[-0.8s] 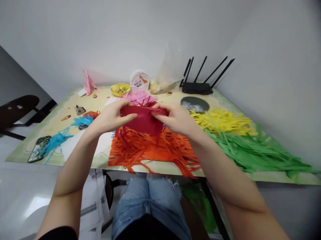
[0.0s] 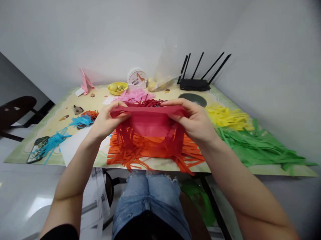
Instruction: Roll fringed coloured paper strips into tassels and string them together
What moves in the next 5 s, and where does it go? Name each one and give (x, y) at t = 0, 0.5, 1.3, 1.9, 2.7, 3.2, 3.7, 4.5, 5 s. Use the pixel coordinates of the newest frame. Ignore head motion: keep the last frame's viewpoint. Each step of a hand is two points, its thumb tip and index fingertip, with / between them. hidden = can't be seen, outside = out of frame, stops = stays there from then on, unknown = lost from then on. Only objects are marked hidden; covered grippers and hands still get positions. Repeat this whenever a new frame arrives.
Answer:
dark red fringed paper: (149, 120) (151, 123) (151, 126) (150, 122) (149, 126) (150, 127) (150, 125) (152, 132) (149, 127)
left hand: (130, 113)/(129, 114) (125, 127)/(134, 125) (140, 125)/(132, 128) (141, 125)/(135, 124) (138, 128)/(133, 132) (139, 128)/(135, 128) (134, 128)/(138, 128) (145, 131)/(143, 137) (143, 127)/(146, 130)
right hand: (166, 113)/(162, 106) (181, 122)/(166, 121) (162, 121)/(165, 125) (160, 124)/(164, 126) (169, 130)/(161, 128) (163, 127)/(162, 126) (166, 126)/(162, 128) (159, 134)/(153, 124) (159, 128)/(156, 126)

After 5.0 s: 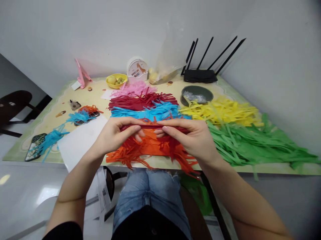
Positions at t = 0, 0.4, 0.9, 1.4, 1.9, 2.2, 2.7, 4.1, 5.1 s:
dark red fringed paper: (150, 127) (148, 129) (150, 136) (144, 127) (132, 116) (139, 105) (126, 99) (133, 101) (132, 103)
left hand: (143, 127)/(146, 129) (137, 131)/(139, 135) (142, 135)/(147, 132) (136, 129)/(141, 129) (126, 104)/(129, 100) (132, 87)/(133, 87) (117, 77)/(117, 80) (139, 97)/(140, 98) (139, 100)/(140, 101)
right hand: (161, 128)/(157, 125) (163, 132)/(159, 132) (166, 139)/(154, 145) (145, 129)/(141, 130) (128, 102)/(127, 102) (132, 90)/(130, 86) (190, 87)/(192, 87) (142, 92)/(143, 95) (140, 91)/(143, 99)

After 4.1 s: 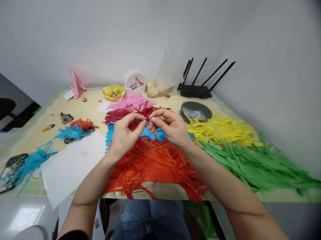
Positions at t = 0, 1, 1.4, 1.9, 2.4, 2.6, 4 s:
dark red fringed paper: (138, 127) (137, 128) (139, 139) (141, 138) (140, 138) (139, 136) (48, 159)
left hand: (145, 122)/(146, 123) (144, 124)/(146, 126) (147, 121)/(145, 122) (152, 122)/(145, 121) (153, 125)/(146, 120) (151, 124)/(142, 123) (53, 142)/(58, 142)
right hand: (151, 119)/(150, 119) (148, 117)/(150, 123) (147, 116)/(150, 120) (148, 116)/(151, 121) (150, 117)/(152, 121) (146, 119)/(149, 122) (142, 139)/(141, 135)

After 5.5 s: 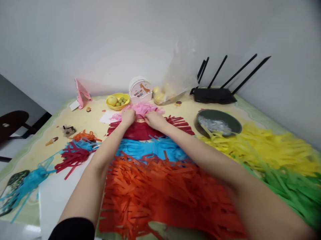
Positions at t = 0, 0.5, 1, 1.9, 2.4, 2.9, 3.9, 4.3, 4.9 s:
pink fringed paper: (141, 110) (140, 110) (85, 55) (167, 215) outside outside outside outside outside
left hand: (137, 116)/(134, 116) (131, 102)/(130, 104) (57, 25)/(63, 37) (147, 205)/(138, 192) outside unknown
right hand: (145, 119)/(146, 119) (139, 127)/(139, 122) (137, 122)/(139, 119) (197, 226)/(190, 212) outside outside outside outside outside

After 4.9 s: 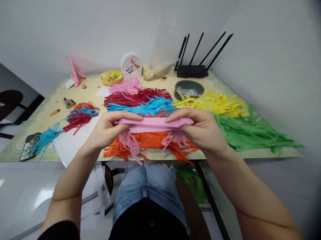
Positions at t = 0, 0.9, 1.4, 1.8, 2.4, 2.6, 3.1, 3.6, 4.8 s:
pink fringed paper: (153, 125) (151, 128) (152, 128) (152, 125) (151, 129) (151, 133) (150, 128) (150, 128) (148, 133)
left hand: (134, 123)/(142, 120) (141, 135)/(129, 136) (145, 131)/(141, 137) (137, 125)/(144, 124) (135, 134)/(144, 130) (144, 133)/(145, 135) (144, 130)/(146, 129) (138, 131)/(144, 133) (139, 135)/(150, 133)
right hand: (169, 124)/(166, 123) (167, 130)/(170, 137) (160, 130)/(161, 130) (164, 126)/(160, 123) (163, 129)/(161, 135) (163, 136)/(159, 141) (158, 129)/(157, 128) (159, 128)/(158, 130) (149, 136)/(147, 137)

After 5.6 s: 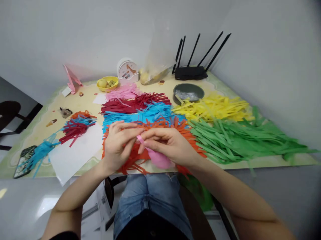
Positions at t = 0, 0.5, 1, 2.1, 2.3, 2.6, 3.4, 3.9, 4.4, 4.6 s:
pink fringed paper: (153, 152) (126, 105) (120, 101) (117, 114) (115, 114) (110, 112) (108, 125) (87, 175) (61, 140) (67, 142)
left hand: (136, 135)/(145, 132) (100, 88)/(103, 90) (108, 92)/(106, 93) (135, 113)/(137, 113) (135, 111)/(136, 111) (134, 108)/(132, 110) (139, 114)/(137, 113) (109, 149)/(111, 150) (86, 133)/(87, 131) (97, 122)/(97, 120)
right hand: (141, 142)/(140, 143) (163, 84)/(160, 84) (179, 91)/(181, 89) (138, 112)/(138, 115) (138, 111)/(137, 113) (134, 108)/(134, 109) (135, 111)/(134, 113) (116, 146)/(114, 146) (144, 170)/(140, 169) (211, 154)/(204, 151)

